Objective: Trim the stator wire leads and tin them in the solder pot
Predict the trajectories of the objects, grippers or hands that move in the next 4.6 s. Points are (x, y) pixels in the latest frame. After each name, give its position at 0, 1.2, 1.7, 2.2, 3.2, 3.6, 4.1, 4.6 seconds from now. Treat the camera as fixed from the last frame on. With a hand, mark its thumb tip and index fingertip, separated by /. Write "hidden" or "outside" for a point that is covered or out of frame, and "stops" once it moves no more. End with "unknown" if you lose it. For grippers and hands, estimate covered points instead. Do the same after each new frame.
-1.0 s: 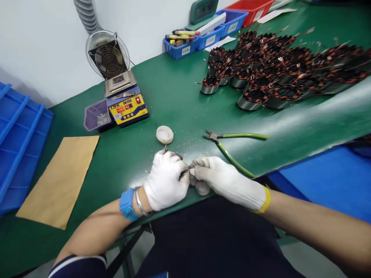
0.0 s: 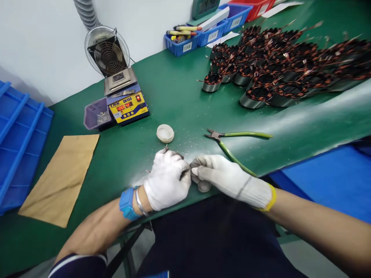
green-handled wire cutters: (225, 141) (222, 140) (226, 143) (237, 165) (210, 189) (211, 189) (209, 188) (214, 188)
copper-wound stator: (184, 172) (180, 173) (179, 170) (179, 168) (180, 169) (180, 170) (180, 171) (176, 169)
left hand: (187, 169)/(186, 175) (182, 168)/(183, 173) (181, 165)/(181, 170) (181, 164)/(181, 169) (182, 162)/(181, 169) (182, 163)/(181, 170) (182, 165)/(181, 172) (178, 165)/(181, 166)
right hand: (193, 170)/(192, 177) (221, 150)/(222, 151) (239, 160)/(237, 147) (230, 182)/(214, 168) (201, 210)/(185, 182) (200, 210)/(185, 182) (200, 199)/(190, 178) (204, 208)/(197, 196)

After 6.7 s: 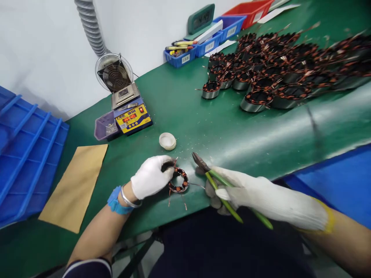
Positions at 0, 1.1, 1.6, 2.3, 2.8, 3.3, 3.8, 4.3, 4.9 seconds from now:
green-handled wire cutters: (213, 178) (244, 136) stops
copper-wound stator: (179, 181) (186, 176) (188, 131) (186, 131) (189, 121) (182, 130) (189, 121) (184, 136) (163, 87)
left hand: (171, 169)/(176, 167) (195, 183)/(186, 173) (176, 151)/(157, 129) (173, 149)/(164, 134) (174, 150)/(164, 135) (174, 150)/(164, 136) (174, 150)/(164, 136) (173, 150)/(166, 135) (179, 151)/(163, 132)
right hand: (213, 192)/(208, 189) (197, 185)/(181, 160) (189, 140)/(186, 117) (185, 138)/(186, 119) (187, 127)/(188, 109) (180, 130)/(176, 122) (185, 128)/(182, 111) (179, 122)/(184, 135) (163, 73)/(162, 78)

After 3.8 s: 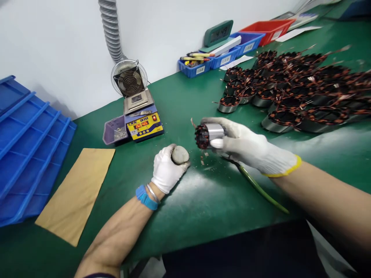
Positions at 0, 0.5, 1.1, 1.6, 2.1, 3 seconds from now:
copper-wound stator: (209, 136) (199, 150) (183, 98) (153, 87) (133, 80) (133, 78)
left hand: (185, 163)/(175, 146) (184, 163)/(177, 146) (191, 165)/(174, 143) (185, 155)/(168, 138) stops
right hand: (205, 144)/(199, 124) (195, 134)/(199, 149) (184, 84)/(183, 89) unknown

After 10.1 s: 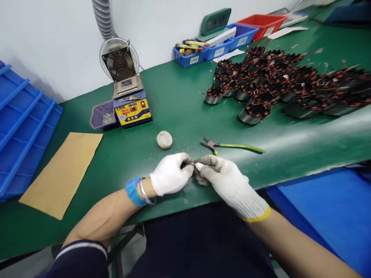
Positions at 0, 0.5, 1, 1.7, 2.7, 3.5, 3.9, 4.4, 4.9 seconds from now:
copper-wound stator: (185, 164) (187, 165) (190, 167) (190, 168) (191, 170) (191, 169) (185, 162) (184, 175) (188, 175)
left hand: (190, 167)/(190, 170) (191, 167)/(191, 171) (192, 167)/(191, 172) (192, 168)/(193, 170) (193, 169)/(193, 172) (192, 168)/(192, 170) (187, 162)/(188, 159) (188, 176)/(190, 180) (193, 173)/(195, 176)
right hand: (193, 164)/(197, 167) (203, 173)/(200, 166) (203, 169)/(194, 160) (204, 169)/(196, 167) (205, 169)/(199, 165) (206, 174)/(203, 164) (210, 163)/(213, 168) (195, 189)/(193, 183) (200, 177)/(198, 177)

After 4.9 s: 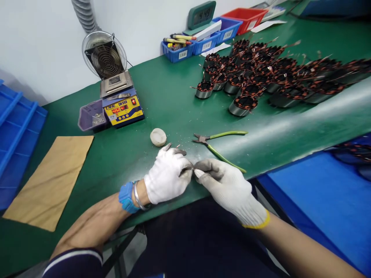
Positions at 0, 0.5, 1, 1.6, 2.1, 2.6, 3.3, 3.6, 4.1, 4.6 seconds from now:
copper-wound stator: (184, 171) (184, 170) (185, 171) (185, 172) (185, 172) (184, 169) (184, 169) (179, 177) (184, 171) (186, 172)
left hand: (189, 169)/(191, 171) (189, 167)/(189, 172) (189, 168)/(190, 172) (189, 169)/(190, 173) (189, 169)/(189, 173) (185, 171)/(186, 168) (184, 171)/(187, 163) (181, 173)/(186, 168) (189, 170)/(192, 172) (190, 169)/(189, 172)
right hand: (195, 172)/(193, 172) (196, 169)/(193, 173) (196, 169)/(194, 174) (195, 170)/(195, 177) (197, 168)/(201, 172) (189, 171)/(191, 173) (206, 159)/(208, 168) (195, 188)/(195, 177) (198, 173)/(195, 172) (201, 175)/(196, 171)

